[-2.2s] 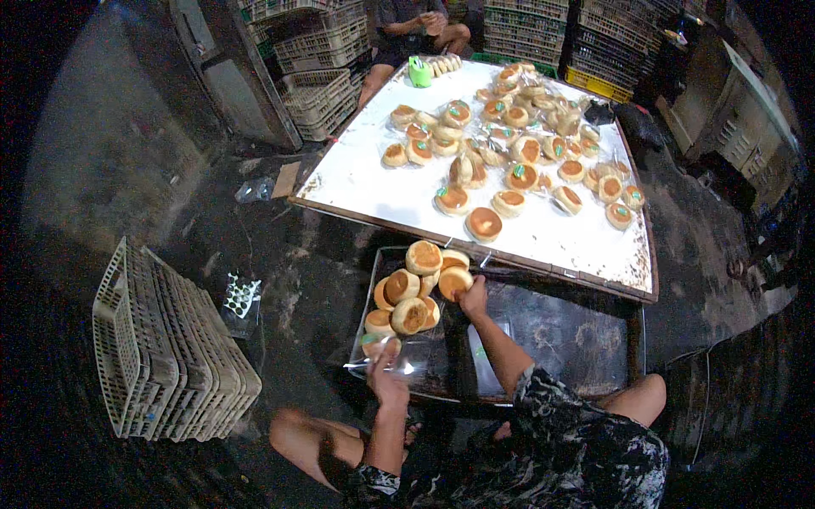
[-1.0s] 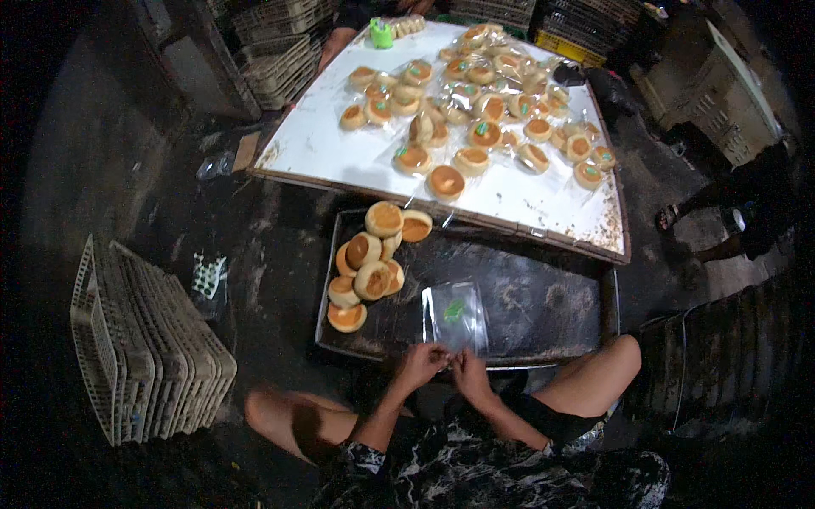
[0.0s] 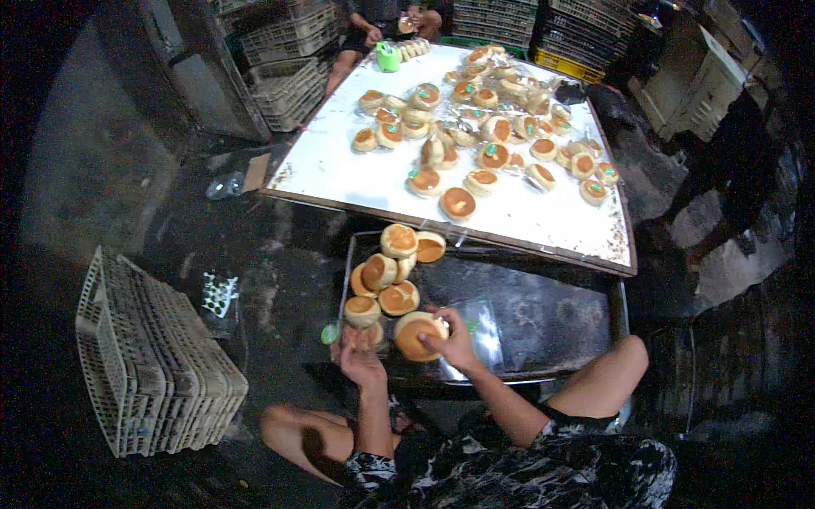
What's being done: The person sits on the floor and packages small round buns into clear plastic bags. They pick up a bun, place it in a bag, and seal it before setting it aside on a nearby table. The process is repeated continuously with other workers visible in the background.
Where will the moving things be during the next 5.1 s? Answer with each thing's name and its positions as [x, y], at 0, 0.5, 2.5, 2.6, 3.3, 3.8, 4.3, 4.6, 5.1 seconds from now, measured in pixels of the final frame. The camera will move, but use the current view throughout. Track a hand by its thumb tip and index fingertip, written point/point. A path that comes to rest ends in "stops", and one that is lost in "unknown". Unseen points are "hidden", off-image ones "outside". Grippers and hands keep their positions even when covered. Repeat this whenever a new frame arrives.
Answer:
round golden bun: [378, 271] [378, 271] [410, 333] [420, 335] hidden hidden hidden hidden hidden
round golden bun: [399, 241] [399, 241] [399, 241] [399, 241] [399, 241] [399, 241] [428, 232] [424, 318] [414, 313]
clear bag with green label: [346, 338] [426, 332] hidden hidden hidden hidden hidden hidden hidden
clear bag with green label: [475, 335] [475, 335] [414, 334] [422, 334] hidden hidden hidden hidden hidden
clear bag with green label: hidden hidden [478, 331] [478, 331] [472, 334] [447, 296] [329, 307] [331, 314] [420, 313]
left hand: [352, 340]/[343, 325] [458, 354]/[451, 350] [420, 341]/[428, 333] [445, 351]/[447, 347] [462, 353]/[455, 361] [460, 352]/[452, 332] [345, 315]/[326, 312] [356, 317]/[331, 308] [451, 329]/[449, 330]
right hand: [423, 334]/[437, 314] [448, 326]/[447, 316] [435, 333]/[436, 323] [448, 328]/[446, 326] [452, 371]/[455, 364] [475, 296]/[456, 289] [410, 239]/[412, 225] [426, 313]/[439, 287] [447, 312]/[451, 308]

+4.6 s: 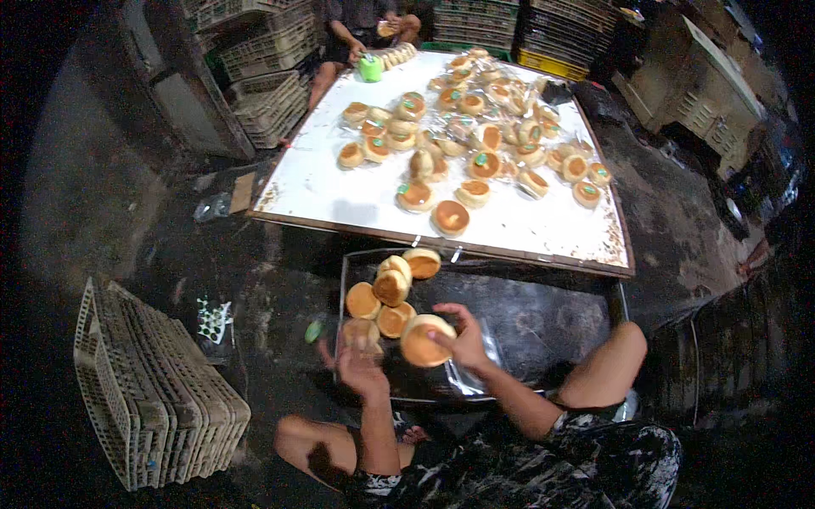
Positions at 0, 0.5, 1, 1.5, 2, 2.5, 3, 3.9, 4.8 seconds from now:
round golden bun: [396, 319] [396, 319] [396, 319] [396, 319] [403, 322] [405, 345] [417, 316] [431, 343] [540, 103]
clear bag with green label: [331, 340] [421, 333] hidden hidden hidden hidden hidden hidden hidden
clear bag with green label: hidden hidden [454, 371] [427, 315] [322, 363] [386, 341] [418, 322] [434, 335] [539, 105]
left hand: [357, 342]/[330, 333] [454, 348]/[452, 347] [460, 389]/[457, 388] [425, 357]/[408, 338] [338, 359]/[325, 359] [396, 353]/[402, 341] [433, 356]/[437, 349] [396, 331]/[413, 322] [485, 401]/[480, 384]
right hand: [428, 334]/[440, 307] [449, 330]/[453, 326] [473, 405]/[476, 400] [463, 320]/[433, 319] [400, 338]/[409, 311] [411, 369]/[418, 347] [442, 361]/[448, 342] [443, 348]/[452, 290] [477, 337]/[484, 316]

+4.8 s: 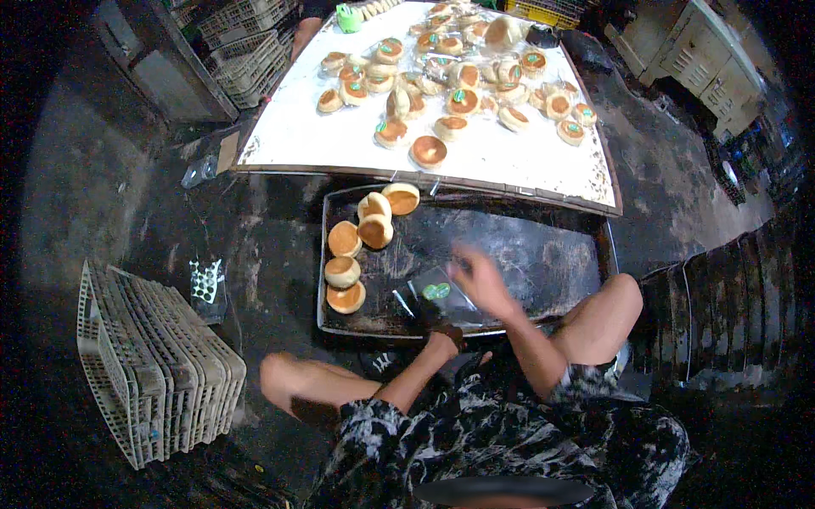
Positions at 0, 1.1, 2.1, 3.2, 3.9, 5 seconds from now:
round golden bun: [374, 230] [387, 223] [455, 145] hidden hidden hidden
round golden bun: [341, 271] [341, 271] [341, 271] [341, 271] [344, 264] [505, 238]
clear bag with green label: [429, 298] [310, 278] [442, 157] hidden hidden hidden
clear bag with green label: hidden hidden [439, 296] [301, 275] [286, 278] [440, 281]
clear bag with green label: hidden hidden hidden [271, 262] [267, 265] [446, 281]
left hand: [470, 339]/[464, 321] [314, 288]/[309, 282] [448, 312]/[446, 292] [295, 294]/[296, 288] [281, 300]/[282, 293] [423, 286]/[422, 280]
right hand: [452, 267]/[459, 246] [375, 243]/[362, 227] [426, 191]/[432, 175] [338, 232]/[343, 219] [341, 289]/[330, 268] [486, 289]/[501, 262]

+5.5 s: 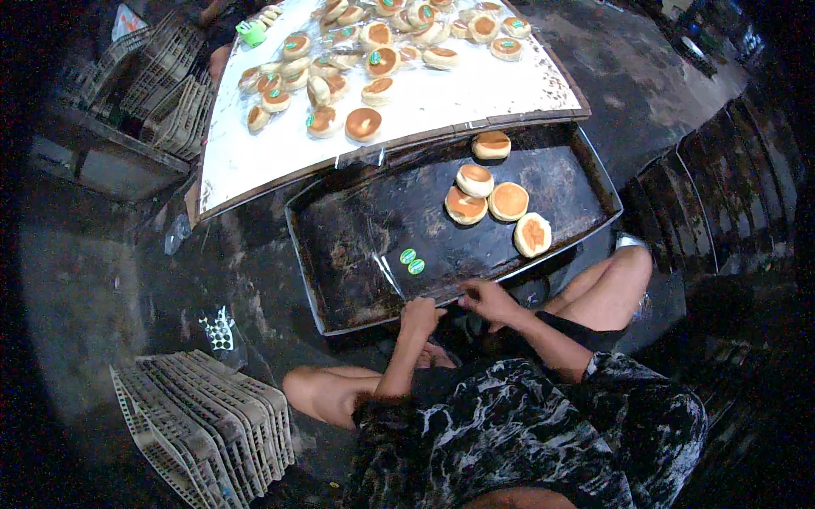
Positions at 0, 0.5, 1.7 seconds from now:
round golden bun: [475, 179] [475, 179] [393, 304]
clear bag with green label: [413, 271] [405, 274] [374, 303]
left hand: [437, 308]/[428, 303] [445, 299]/[433, 293] [384, 312]/[399, 293]
right hand: [462, 300]/[462, 286] [440, 260]/[421, 257] [409, 332]/[402, 316]

